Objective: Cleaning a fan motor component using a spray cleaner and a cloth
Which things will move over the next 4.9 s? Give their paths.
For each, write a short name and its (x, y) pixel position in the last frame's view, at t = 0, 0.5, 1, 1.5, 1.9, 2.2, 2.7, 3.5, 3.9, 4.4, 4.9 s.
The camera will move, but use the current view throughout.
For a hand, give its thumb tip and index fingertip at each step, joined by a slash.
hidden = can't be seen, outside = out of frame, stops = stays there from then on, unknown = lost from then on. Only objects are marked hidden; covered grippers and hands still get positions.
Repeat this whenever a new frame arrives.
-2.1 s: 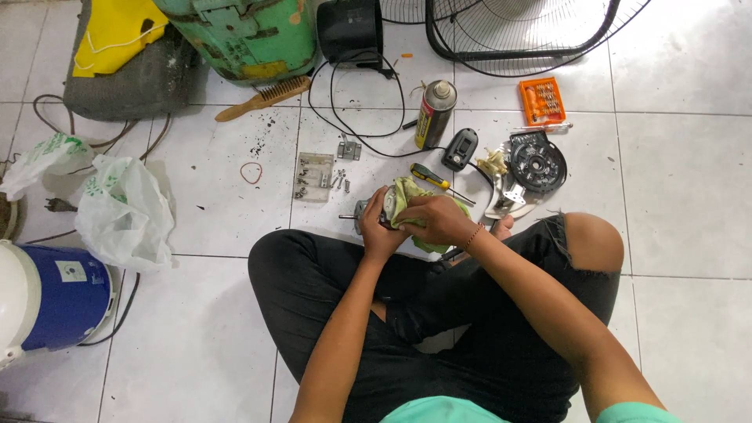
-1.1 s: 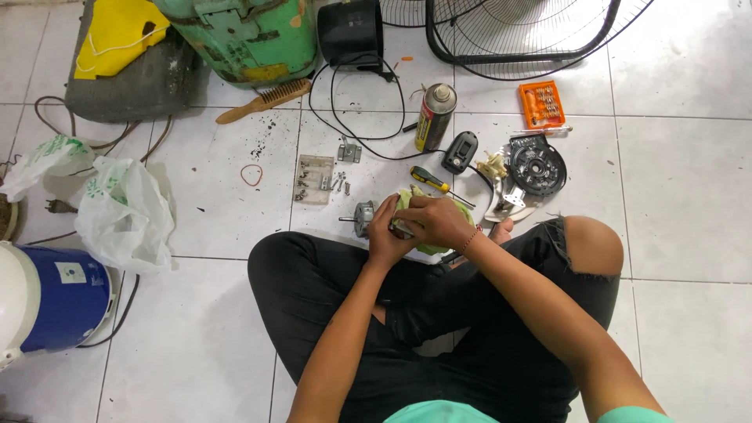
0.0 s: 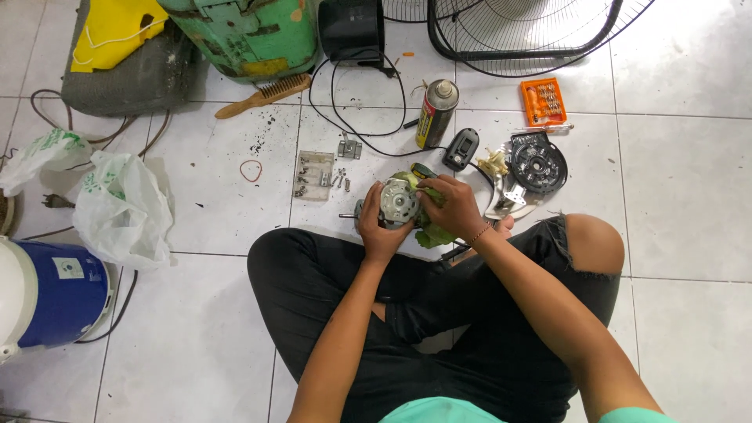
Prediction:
light green cloth: (430, 221) (423, 215) (432, 223) (432, 230) (430, 232) (431, 236) (431, 229) (426, 233) stops
right hand: (420, 192)/(419, 186) (409, 215)/(402, 208) (416, 199)/(410, 178) (414, 206)/(409, 192) (409, 217)/(406, 206) (411, 218)/(407, 206) (417, 207)/(412, 196) (413, 213)/(410, 200) stops

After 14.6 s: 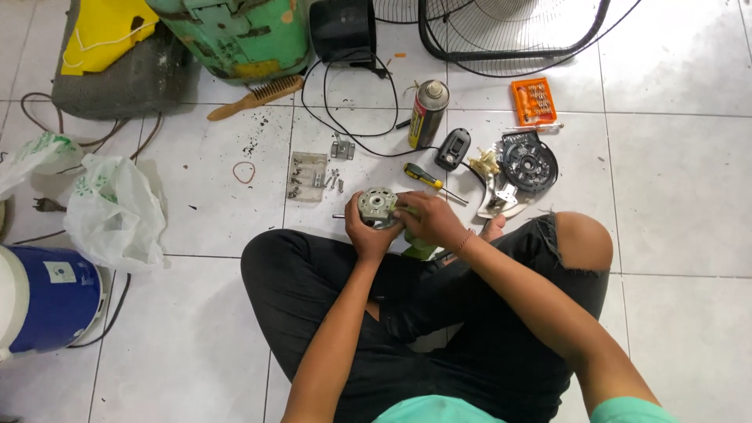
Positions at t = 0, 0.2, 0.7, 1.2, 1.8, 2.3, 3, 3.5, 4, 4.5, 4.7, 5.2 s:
light green cloth: (418, 241) (420, 240) (421, 241) (422, 236) (429, 220) (422, 237) (420, 238) (418, 241) (420, 240) (422, 237) (427, 232) (426, 244)
right hand: (399, 214)/(394, 203) (403, 204)/(401, 196) (399, 215)/(395, 207) (403, 202)/(402, 197) (422, 180)/(422, 175) (407, 204)/(406, 196) (405, 211)/(399, 204) (397, 218)/(392, 212) (399, 217)/(395, 211) (405, 213)/(401, 205) (407, 203)/(403, 196) (406, 211)/(401, 203)

